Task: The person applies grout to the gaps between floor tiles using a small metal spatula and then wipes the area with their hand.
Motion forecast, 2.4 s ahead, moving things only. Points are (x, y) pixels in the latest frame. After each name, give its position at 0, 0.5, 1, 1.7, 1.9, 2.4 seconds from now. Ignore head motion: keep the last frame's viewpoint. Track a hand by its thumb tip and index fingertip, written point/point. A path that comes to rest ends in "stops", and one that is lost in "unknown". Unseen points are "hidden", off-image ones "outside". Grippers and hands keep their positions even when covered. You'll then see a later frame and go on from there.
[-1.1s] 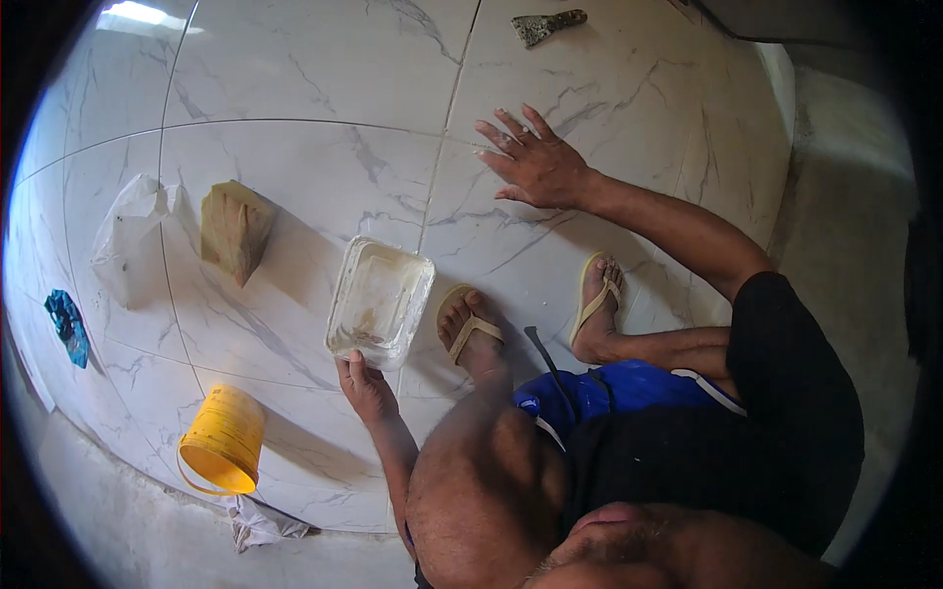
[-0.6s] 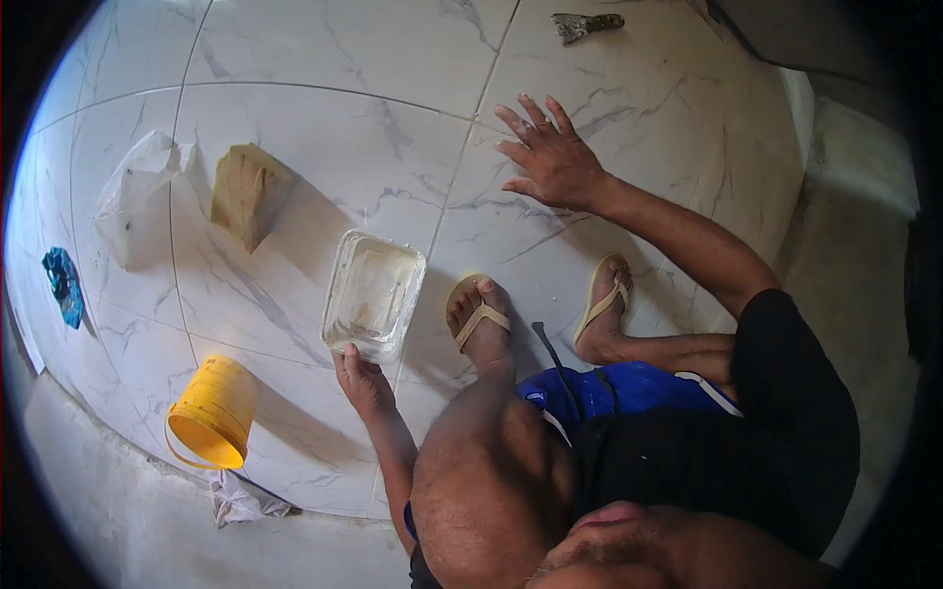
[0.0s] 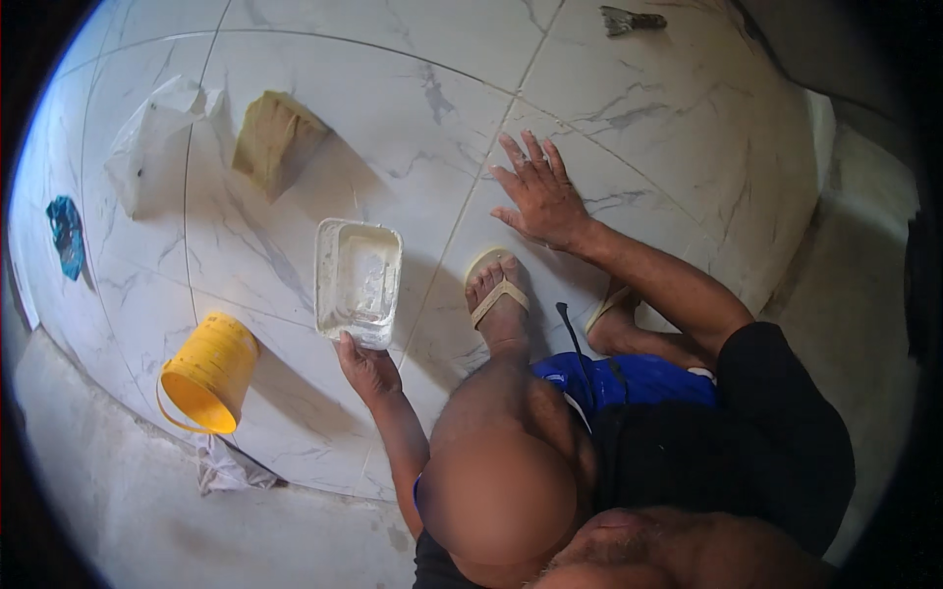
clear plastic grout tub: (358, 283) (379, 246) (408, 261) (399, 261) (397, 263) (405, 258)
left hand: (340, 332)/(337, 310) (346, 297)/(349, 274) (373, 307)/(370, 280) (365, 312)/(360, 287) (365, 313)/(359, 289) (371, 307)/(367, 283)
right hand: (498, 213)/(497, 171) (645, 219)/(621, 182) (568, 147)/(548, 125) (537, 135)/(518, 114) (535, 136)/(516, 115) (530, 116)/(492, 92)

